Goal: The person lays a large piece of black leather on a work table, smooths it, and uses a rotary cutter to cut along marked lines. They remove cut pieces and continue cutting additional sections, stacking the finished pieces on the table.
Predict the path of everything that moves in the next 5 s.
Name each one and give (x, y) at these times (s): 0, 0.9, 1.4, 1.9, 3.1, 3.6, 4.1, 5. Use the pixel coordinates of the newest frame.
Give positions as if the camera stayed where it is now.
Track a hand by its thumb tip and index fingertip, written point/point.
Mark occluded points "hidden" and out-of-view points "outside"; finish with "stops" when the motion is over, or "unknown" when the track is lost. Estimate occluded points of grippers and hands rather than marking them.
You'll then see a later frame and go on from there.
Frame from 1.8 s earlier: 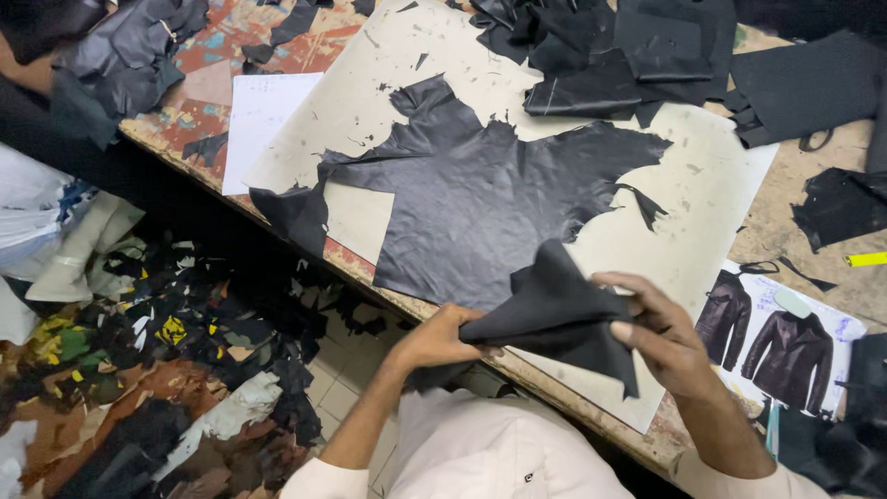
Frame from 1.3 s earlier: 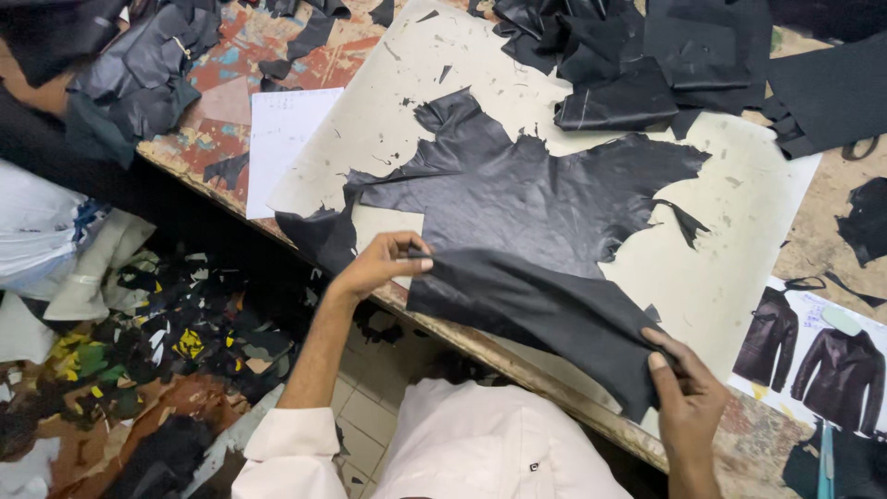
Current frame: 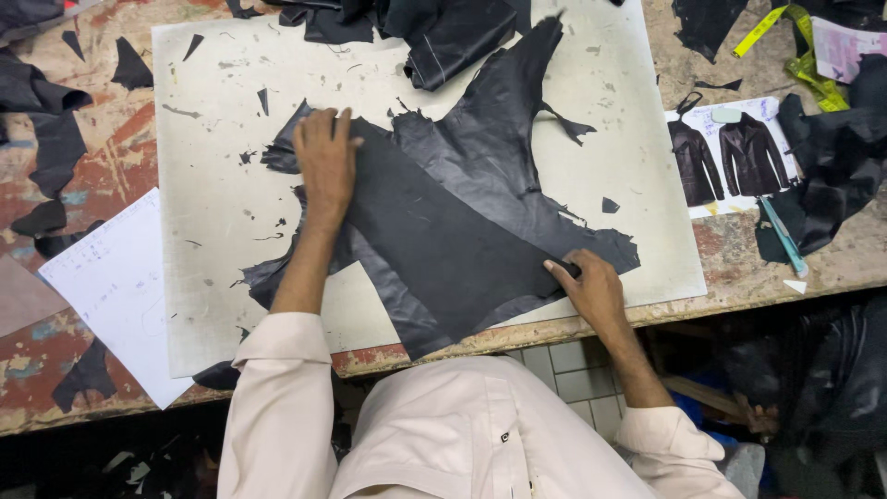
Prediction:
long matte black leather panel: (432, 238) (453, 229) (441, 226) (428, 185) (440, 168) stops
large ragged glossy black leather hide: (471, 180) (471, 180) (471, 180) (426, 248) (465, 242) (457, 247) (449, 258) (446, 253)
left hand: (359, 137)/(345, 109) (456, 242)/(411, 191) (463, 261)/(422, 224) (297, 259)/(259, 237) (308, 233)/(300, 234) (305, 230)/(297, 232) (302, 228)/(295, 227) (292, 231)/(282, 235)
right hand: (548, 267)/(567, 263) (607, 260)/(619, 246) (462, 273)/(496, 234) (454, 196)/(445, 145) (568, 180)/(553, 160) (579, 196)/(566, 170) (450, 197)/(463, 152) (445, 205)/(459, 155)

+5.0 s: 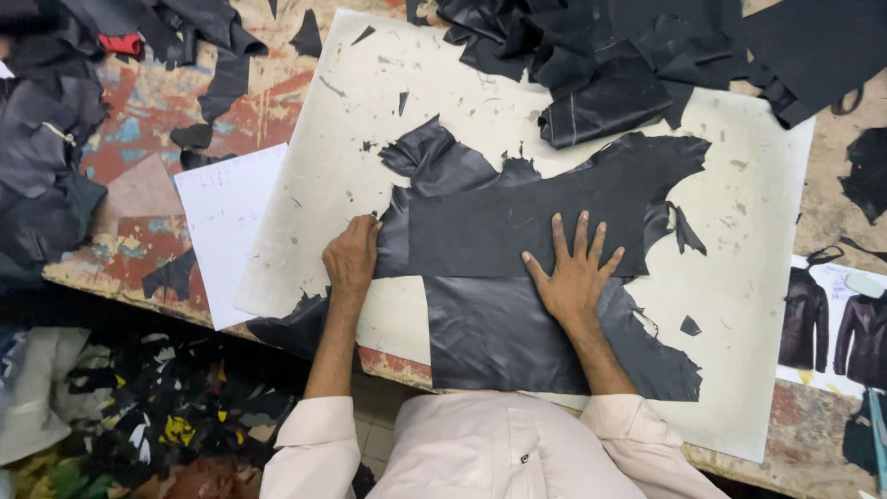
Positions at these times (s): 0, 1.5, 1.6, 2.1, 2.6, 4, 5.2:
long matte black leather panel: (538, 222) (538, 222) (538, 222) (537, 221) (534, 229) (539, 218) (554, 207)
large ragged glossy black leather hide: (506, 302) (494, 314) (525, 327) stops
left hand: (380, 225)/(370, 226) (384, 131)/(376, 102) (401, 168)/(406, 158) (443, 244)/(404, 209) (459, 249)/(435, 213) (496, 263)/(480, 222) (594, 206)/(627, 179)
right hand: (524, 258)/(557, 217) (519, 258)/(547, 219) (517, 253)/(547, 215) (523, 259)/(555, 222) (575, 286)/(608, 248) (624, 305)/(646, 274) (880, 433)/outside

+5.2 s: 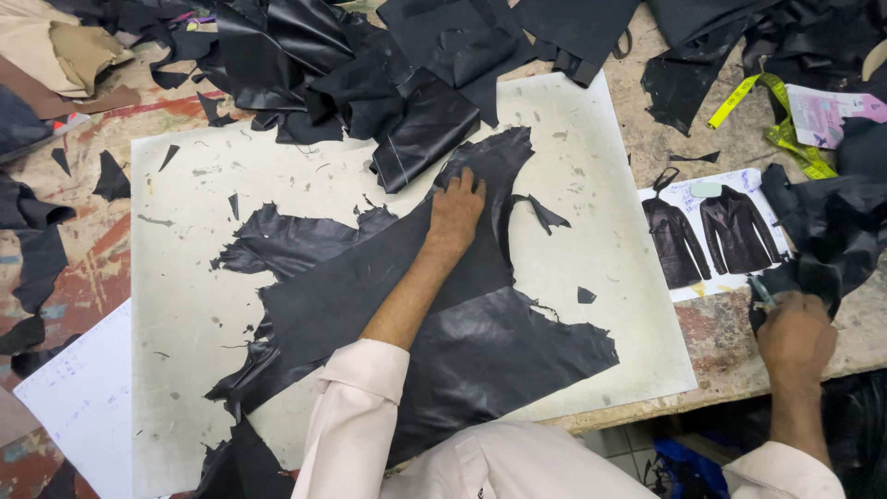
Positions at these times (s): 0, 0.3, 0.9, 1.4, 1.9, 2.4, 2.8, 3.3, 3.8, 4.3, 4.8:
large ragged glossy black leather hide: (471, 340) (471, 340) (471, 340) (471, 340) (471, 340) (471, 340) (471, 340) (471, 340) (471, 340) (455, 372) (446, 366)
teal cutter: (764, 294) (714, 215) (516, 147) (526, 147) (537, 147) (497, 225) (498, 203) (495, 204) (485, 233) (508, 246) (497, 259)
left hand: (465, 215)/(480, 180) (479, 215)/(499, 173) (476, 223)/(504, 177) (468, 246)/(507, 176) (462, 238)/(506, 168) (470, 237)/(511, 167) (478, 243)/(521, 173) (487, 254)/(540, 181) (482, 253)/(536, 183) (484, 252)/(534, 201) (479, 248)/(530, 203)
right hand: (777, 303)/(784, 305) (708, 225)/(721, 216) (517, 176)/(508, 151) (542, 211)/(530, 187) (545, 160)/(538, 140) (504, 208)/(514, 194) (516, 194)/(530, 185) (524, 202)/(537, 193) (501, 243)/(513, 225) (519, 244)/(523, 226) (509, 266)/(511, 242)

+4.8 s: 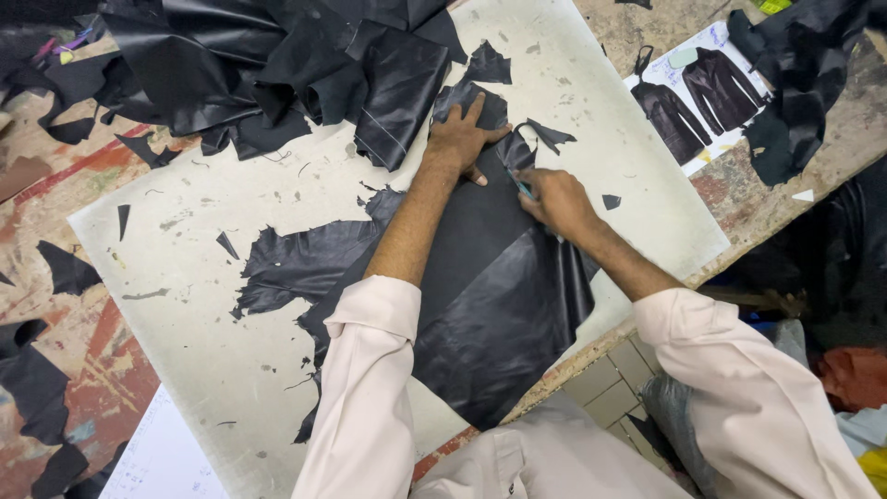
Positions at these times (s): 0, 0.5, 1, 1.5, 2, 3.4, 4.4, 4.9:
teal cutter: (527, 190) (573, 163) (623, 133) (389, 322) (367, 331) hidden hidden (357, 235)
left hand: (479, 190)/(513, 127) (462, 185)/(498, 107) (389, 259)/(395, 237) (345, 330)/(344, 298) (340, 351)/(350, 301) (337, 347)/(349, 301) (380, 304)/(310, 299) (376, 313)/(305, 303)
right hand: (522, 195)/(514, 171) (580, 232)/(560, 225) (640, 139)/(621, 129) (400, 319)/(375, 326) (374, 338)/(358, 342) (616, 140)/(585, 141) (315, 286)/(293, 290) (384, 225)/(354, 230)

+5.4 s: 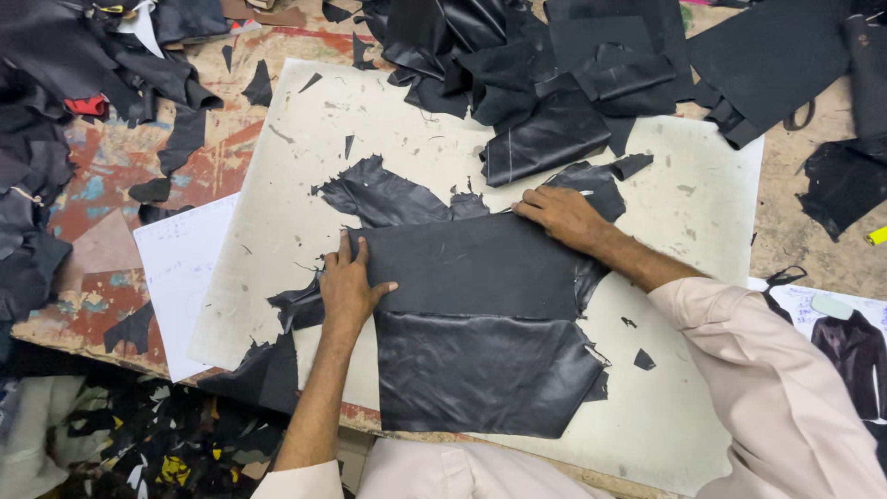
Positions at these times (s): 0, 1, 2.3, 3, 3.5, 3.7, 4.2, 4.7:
long matte black leather panel: (485, 263) (485, 263) (485, 263) (485, 263) (506, 260) (548, 264) (562, 251) (808, 373)
teal cutter: (514, 209) (636, 174) (375, 253) (435, 394) (682, 470) (704, 442) (721, 411) (720, 409)
left hand: (395, 291)/(360, 239) (401, 283)/(366, 232) (407, 218)/(406, 224) (389, 248)/(371, 233) (434, 234)/(427, 231) (568, 227)/(565, 209) (507, 250)/(495, 222) (814, 476)/(863, 425)
right hand: (540, 216)/(518, 207) (660, 174)/(640, 165) (376, 255)/(380, 238) (433, 381)/(449, 361) (677, 437)/(690, 420) (700, 416)/(707, 400) (723, 397)/(742, 384) (680, 388)/(724, 375)

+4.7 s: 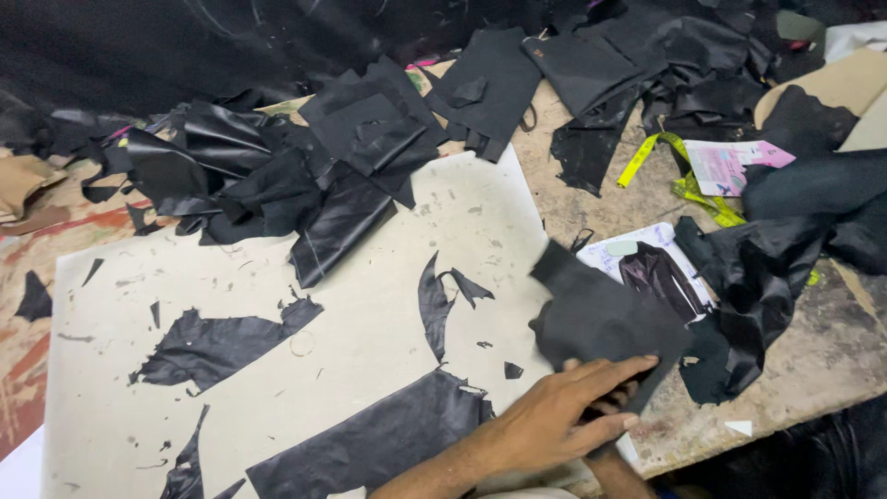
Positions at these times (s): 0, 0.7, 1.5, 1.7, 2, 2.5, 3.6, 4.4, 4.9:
long matte black leather panel: (607, 316) (540, 246) (470, 244) stops
glossy black leather panels with chalk lines: (340, 226) (341, 226) (447, 349) (444, 353) (449, 354) (474, 402) (377, 367) (382, 346) (382, 346)
crumpled greenish-black leather piece: (748, 291) (748, 291) (748, 291) (748, 291) (748, 291) (748, 291) (748, 291) (830, 228) (712, 303)
left hand: (622, 411)/(633, 347) (329, 268)/(290, 263) (484, 430)/(493, 419) (498, 442)/(510, 422) (525, 428)/(526, 406) (423, 407)/(434, 386) unknown
right hand: (555, 372)/(580, 341) (559, 302)/(546, 274) (504, 335)/(507, 311) (556, 321)/(540, 305) (546, 358)/(551, 324) (554, 360)/(531, 344) (505, 429)/(490, 403) (660, 355)/(689, 332) (694, 311)/(702, 281)

